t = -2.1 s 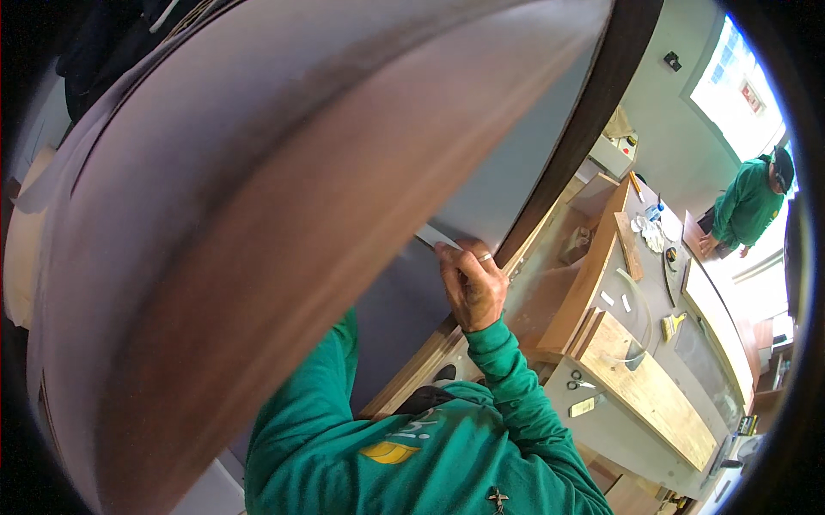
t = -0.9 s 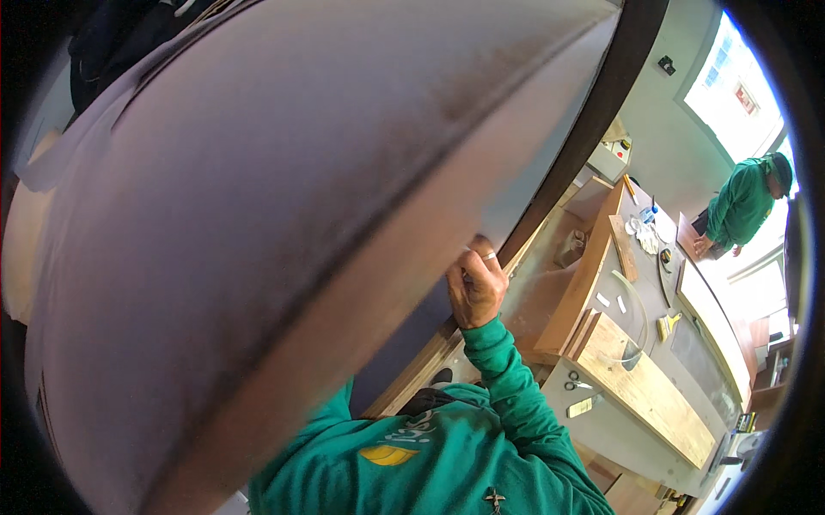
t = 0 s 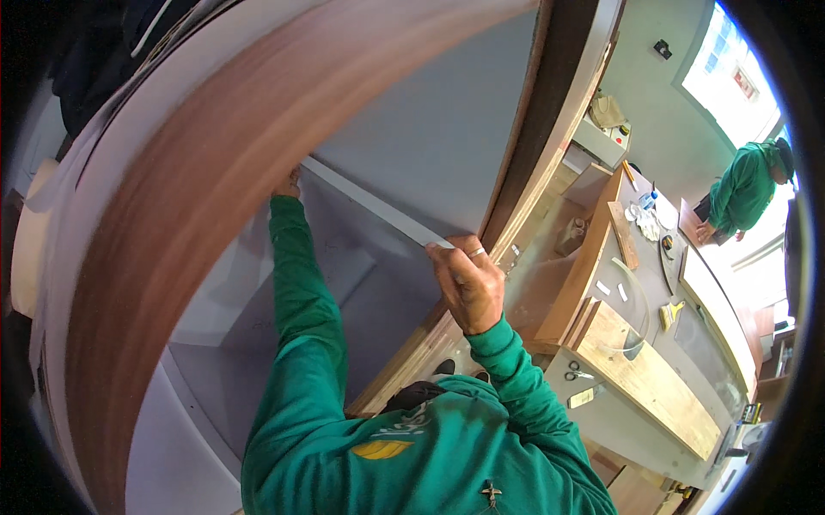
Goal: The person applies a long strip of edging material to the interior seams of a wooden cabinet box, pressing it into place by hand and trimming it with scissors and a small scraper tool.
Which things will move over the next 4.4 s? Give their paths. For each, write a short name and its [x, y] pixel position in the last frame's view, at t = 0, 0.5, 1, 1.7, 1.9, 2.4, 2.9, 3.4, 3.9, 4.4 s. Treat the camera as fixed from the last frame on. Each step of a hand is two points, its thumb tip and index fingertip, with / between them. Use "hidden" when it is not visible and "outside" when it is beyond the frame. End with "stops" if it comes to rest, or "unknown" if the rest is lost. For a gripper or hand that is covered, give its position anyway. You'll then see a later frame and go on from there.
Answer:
long white edging strip: [371, 202] [374, 204] [376, 204] [377, 206] [373, 204] [359, 196] [367, 195] [361, 189] [386, 192] [361, 194]
left hand: [282, 151]/[284, 156] [286, 151]/[287, 156] [291, 154]/[290, 153] [291, 152]/[287, 154] [288, 152]/[285, 151] [287, 152]/[283, 150] [284, 153]/[282, 150] [284, 154]/[281, 153] [298, 183]/[291, 160] [285, 150]/[276, 148]
right hand: [436, 260]/[435, 251] [431, 254]/[427, 244] [428, 248]/[432, 244] [424, 246]/[429, 241] [424, 245]/[430, 243] [423, 244]/[423, 238] [414, 232]/[414, 219] [404, 224]/[403, 213] [408, 216]/[406, 205] [420, 242]/[418, 232]

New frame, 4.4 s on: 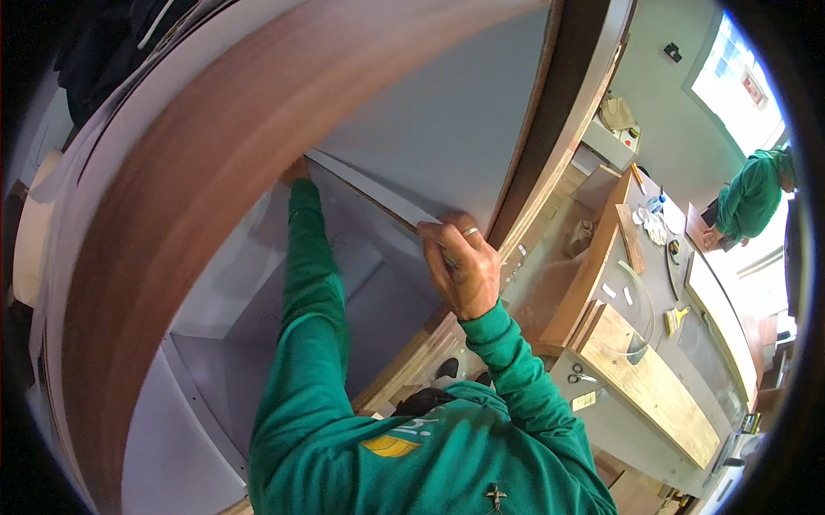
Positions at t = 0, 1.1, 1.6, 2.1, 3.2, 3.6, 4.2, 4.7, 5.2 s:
long white edging strip: [371, 189] [378, 189] [372, 182] [383, 190] [388, 200] [396, 206] [412, 218] [417, 222] [391, 203]
left hand: [297, 144]/[289, 141] [315, 167]/[319, 149] [307, 161]/[314, 141] [322, 179]/[326, 155] [342, 188]/[350, 172] [364, 202]/[372, 184] [394, 214]/[401, 208] [400, 220]/[408, 211] [430, 262]/[443, 241]
right hand: [429, 238]/[427, 229] [443, 246]/[433, 233] [443, 242]/[431, 224] [452, 251]/[437, 234] [451, 250]/[440, 231] [457, 253]/[450, 239] [462, 257]/[462, 252] [481, 276]/[486, 270] [509, 306]/[511, 303]

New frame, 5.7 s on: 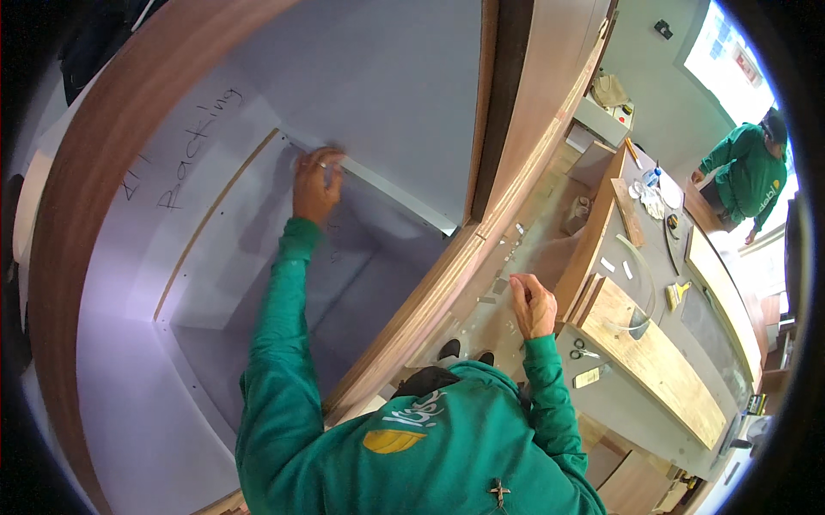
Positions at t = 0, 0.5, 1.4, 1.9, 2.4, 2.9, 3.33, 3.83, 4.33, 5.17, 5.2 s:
long white edging strip: [374, 180] [376, 186] [373, 187] [358, 187] [362, 182] [362, 181] [376, 183] [403, 193] [377, 177] hidden hidden
left hand: [336, 166]/[339, 155] [333, 153]/[321, 144] [340, 156]/[323, 142] [301, 157]/[297, 138] [290, 149]/[286, 127] [277, 142]/[274, 129] [291, 134]/[287, 132] [300, 136]/[300, 138] [316, 142]/[303, 135] [417, 232]/[442, 222] [405, 232]/[427, 223]
right hand: [515, 282]/[516, 280] [503, 287]/[504, 286] [498, 302]/[499, 299] [519, 316]/[521, 315] [517, 298]/[518, 297] [514, 305]/[516, 303] [505, 305]/[507, 305] [488, 301]/[491, 300] [521, 326]/[521, 324] stops

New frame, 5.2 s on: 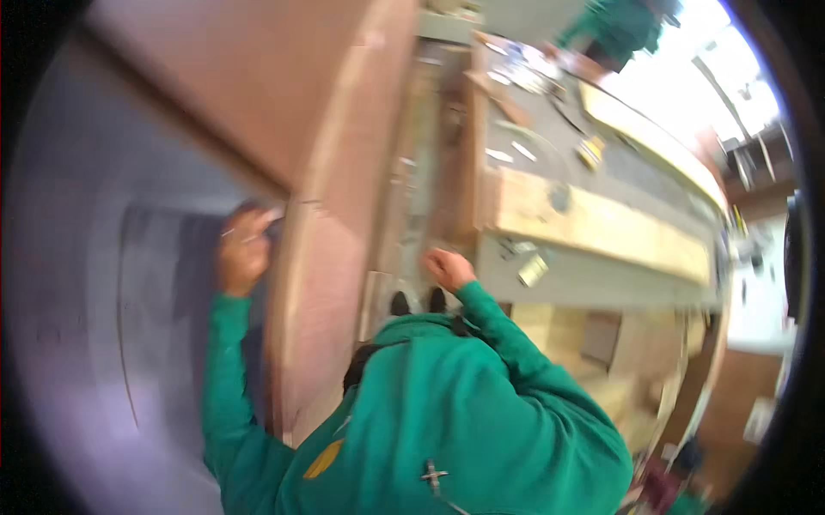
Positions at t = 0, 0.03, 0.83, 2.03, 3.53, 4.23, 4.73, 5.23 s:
black-handled scissors: [516, 248] [516, 248] [514, 251] [375, 286] [233, 291] [257, 265] stops
left hand: [268, 226]/[283, 205] [259, 232]/[272, 213] [239, 239]/[259, 205] [342, 324]/[337, 301] [250, 308]/[262, 314] [259, 276]/[279, 289] [261, 274]/[281, 285] [263, 268]/[283, 280]
right hand: [432, 263]/[433, 262] [431, 262]/[432, 261] [508, 252]/[515, 258] [391, 283]/[392, 277] [297, 262]/[292, 267] [366, 236]/[360, 241] [355, 240]/[351, 244] [350, 242]/[347, 243]

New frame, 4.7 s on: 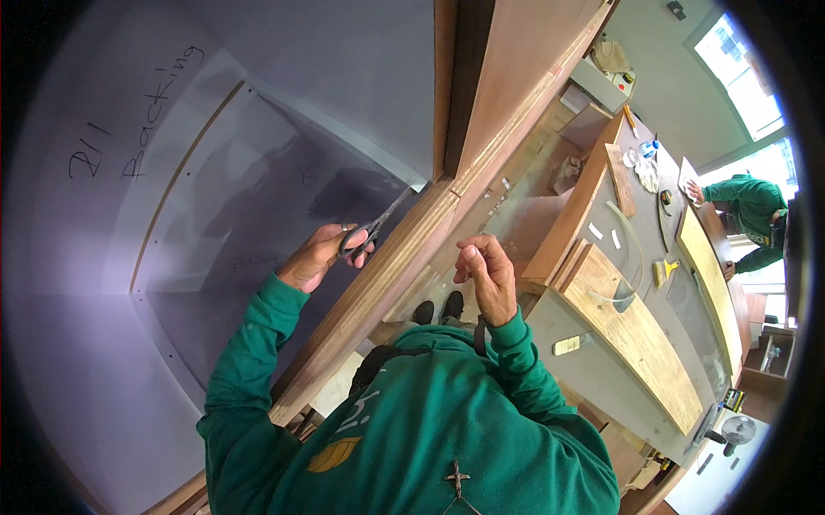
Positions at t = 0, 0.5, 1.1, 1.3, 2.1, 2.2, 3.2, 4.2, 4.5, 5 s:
black-handled scissors: [374, 225] [380, 222] [382, 222] [381, 221] [377, 219] [378, 211] [368, 212] [344, 239] [360, 238] [371, 223]
left hand: [362, 232]/[371, 249] [367, 227]/[375, 246] [376, 230]/[377, 246] [376, 229]/[374, 244] [375, 225]/[368, 219] [366, 216]/[361, 211] [356, 218]/[351, 222] [333, 276]/[321, 277] [335, 279]/[332, 273] [351, 310]/[339, 287]
right hand: [469, 249]/[460, 248] [464, 247]/[457, 245] [455, 249]/[449, 247] [445, 251]/[440, 248] [370, 251]/[372, 236] [371, 243]/[369, 229] [374, 232]/[367, 214] [348, 259]/[345, 262] [342, 256]/[337, 248] [364, 215]/[342, 241]

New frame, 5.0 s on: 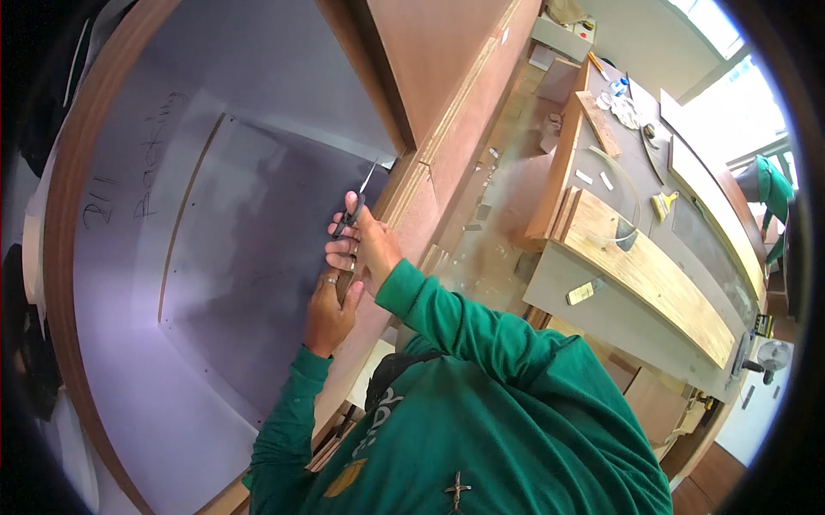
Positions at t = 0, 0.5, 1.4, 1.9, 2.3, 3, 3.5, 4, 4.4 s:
black-handled scissors: [357, 201] [365, 235] [376, 199] [383, 203] [381, 202] [382, 203] [381, 201] [391, 198] [393, 195]
left hand: [358, 284]/[345, 267] [355, 288]/[354, 274] [359, 290]/[350, 263] [361, 292]/[352, 265] [350, 279]/[351, 262] [387, 162]/[385, 153] [388, 159]/[386, 154] stops
right hand: [348, 194]/[337, 222] [357, 242]/[350, 260] [367, 192]/[365, 213] [375, 196]/[376, 218] [371, 193]/[374, 215] [380, 201]/[378, 221] [378, 203]/[375, 217] [387, 201]/[386, 214] [385, 196]/[389, 216]

